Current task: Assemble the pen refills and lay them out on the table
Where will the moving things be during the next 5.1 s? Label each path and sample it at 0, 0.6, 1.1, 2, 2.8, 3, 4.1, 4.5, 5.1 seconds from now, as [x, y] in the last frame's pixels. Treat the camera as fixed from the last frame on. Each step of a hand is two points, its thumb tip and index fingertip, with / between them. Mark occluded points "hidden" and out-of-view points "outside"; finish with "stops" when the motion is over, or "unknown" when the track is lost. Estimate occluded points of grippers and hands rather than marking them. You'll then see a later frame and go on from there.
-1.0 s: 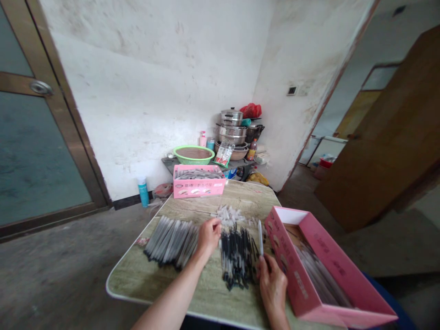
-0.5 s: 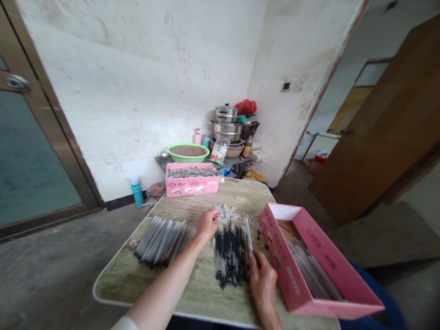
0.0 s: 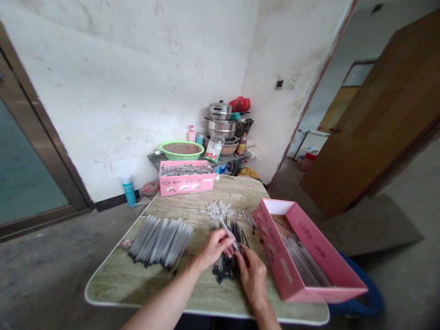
translucent pen barrel: [230, 236] [211, 224] [214, 223] [219, 227] [222, 229] stops
left hand: [233, 239]/[235, 239] [209, 221]/[211, 221] [213, 222]/[216, 222] [217, 223]/[220, 224] [222, 225]/[225, 227] stops
right hand: [241, 254]/[238, 248] [247, 256]/[245, 253] [250, 263]/[246, 262] [240, 240]/[238, 241] [235, 240]/[233, 242] stops

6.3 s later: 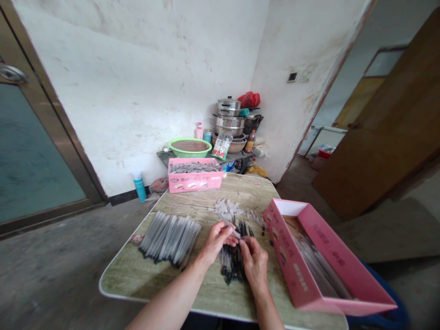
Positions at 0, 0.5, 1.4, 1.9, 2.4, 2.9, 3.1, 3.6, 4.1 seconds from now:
translucent pen barrel: [232, 230] [232, 233] [252, 225] [239, 232] [235, 234] [233, 235] [227, 232] stops
right hand: [243, 242]/[240, 243] [239, 243]/[237, 240] [257, 243]/[256, 241] [250, 246]/[247, 242] [246, 247]/[242, 244] [242, 247]/[238, 242] [238, 248]/[235, 244] stops

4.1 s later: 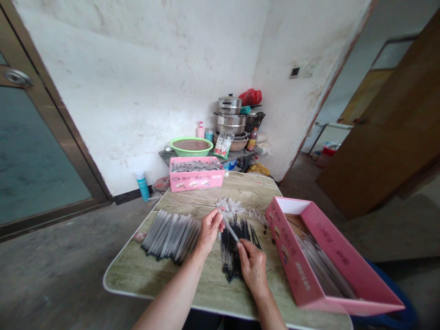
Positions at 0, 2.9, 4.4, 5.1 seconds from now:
left hand: [221, 214]/[225, 211] [221, 218]/[225, 216] [224, 223]/[227, 217] [217, 219]/[217, 214]
right hand: [240, 245]/[236, 244] [270, 281]/[265, 287] [243, 250]/[245, 250] [294, 236]/[294, 239]

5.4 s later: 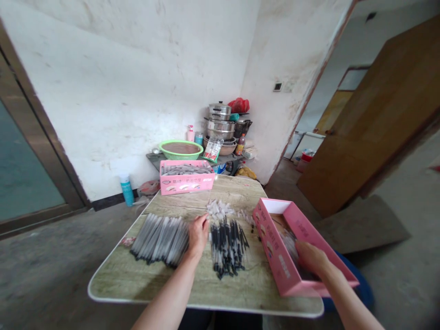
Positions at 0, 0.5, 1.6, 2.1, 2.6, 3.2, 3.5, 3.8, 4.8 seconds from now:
translucent pen barrel: hidden [290, 235] [241, 243] [244, 244] [246, 244] [249, 242] [248, 232] [243, 232] [232, 237]
small clear pen tip: hidden hidden hidden hidden [208, 222] [223, 233] [223, 234] [222, 236] hidden
left hand: [207, 221]/[209, 215] [206, 224]/[209, 217] [211, 236]/[213, 238] [206, 232]/[211, 231] [211, 238]/[214, 237] [220, 232]/[220, 231] [220, 233]/[220, 232] [221, 234]/[220, 233] [218, 230]/[219, 225]
right hand: [303, 256]/[295, 251] [296, 235]/[296, 236] [241, 256]/[238, 251] [242, 256]/[241, 250] [243, 255]/[241, 253] [244, 248]/[243, 251] [241, 236]/[239, 239] [238, 234]/[236, 237] [230, 244]/[228, 250]

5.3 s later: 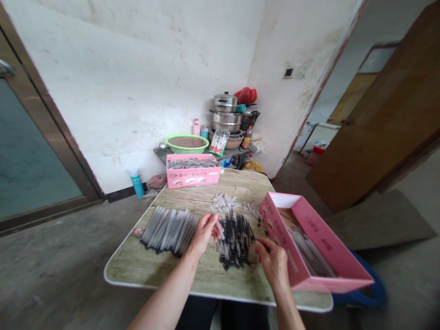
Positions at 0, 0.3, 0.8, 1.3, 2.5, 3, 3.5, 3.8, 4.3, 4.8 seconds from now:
translucent pen barrel: [218, 226] [217, 224] [220, 226] [221, 224] [216, 221] [216, 220] [212, 219] [213, 217] [213, 218] [224, 229]
thin pen refill: hidden hidden hidden hidden hidden [251, 251] [238, 254] [234, 246] [236, 243] hidden
left hand: [217, 216]/[220, 220] [217, 215]/[219, 219] [217, 216]/[221, 220] [217, 216]/[221, 220] [213, 213]/[216, 217] [212, 213]/[215, 216] [208, 211]/[211, 214] [209, 212]/[212, 216] [210, 212]/[212, 217] [221, 220]/[224, 225]
right hand: [254, 243]/[252, 243] [251, 263]/[250, 267] [248, 256]/[247, 256] [239, 247]/[239, 245] [243, 258]/[240, 259] [252, 254]/[250, 261] [248, 265]/[248, 277] [247, 261]/[246, 270] [251, 258]/[249, 265] [233, 243]/[231, 248]

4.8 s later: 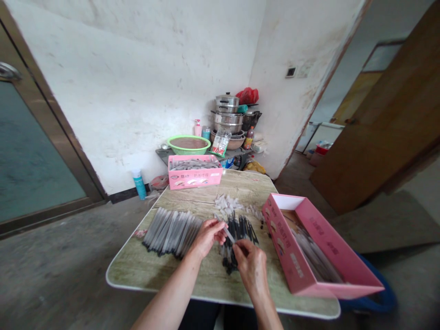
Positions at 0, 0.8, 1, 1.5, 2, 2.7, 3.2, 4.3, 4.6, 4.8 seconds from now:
translucent pen barrel: [226, 231] [228, 230] [228, 230] [229, 230] [229, 230] [230, 230] [230, 231] [229, 232] [244, 230] [259, 233]
left hand: [224, 222]/[227, 227] [224, 222]/[225, 225] [224, 222]/[225, 225] [225, 223]/[224, 224] [226, 224]/[226, 225] [226, 224]/[227, 226] [227, 224]/[227, 226] [227, 225]/[228, 228] [228, 224]/[229, 227] [221, 215]/[221, 215]
right hand: [236, 246]/[234, 251] [243, 240]/[242, 239] [240, 238]/[241, 238] [241, 239]/[241, 238] [246, 236]/[240, 244] [245, 237]/[240, 247] [246, 236]/[240, 245] [241, 237]/[235, 249] [248, 240]/[246, 247] [262, 249]/[261, 249]

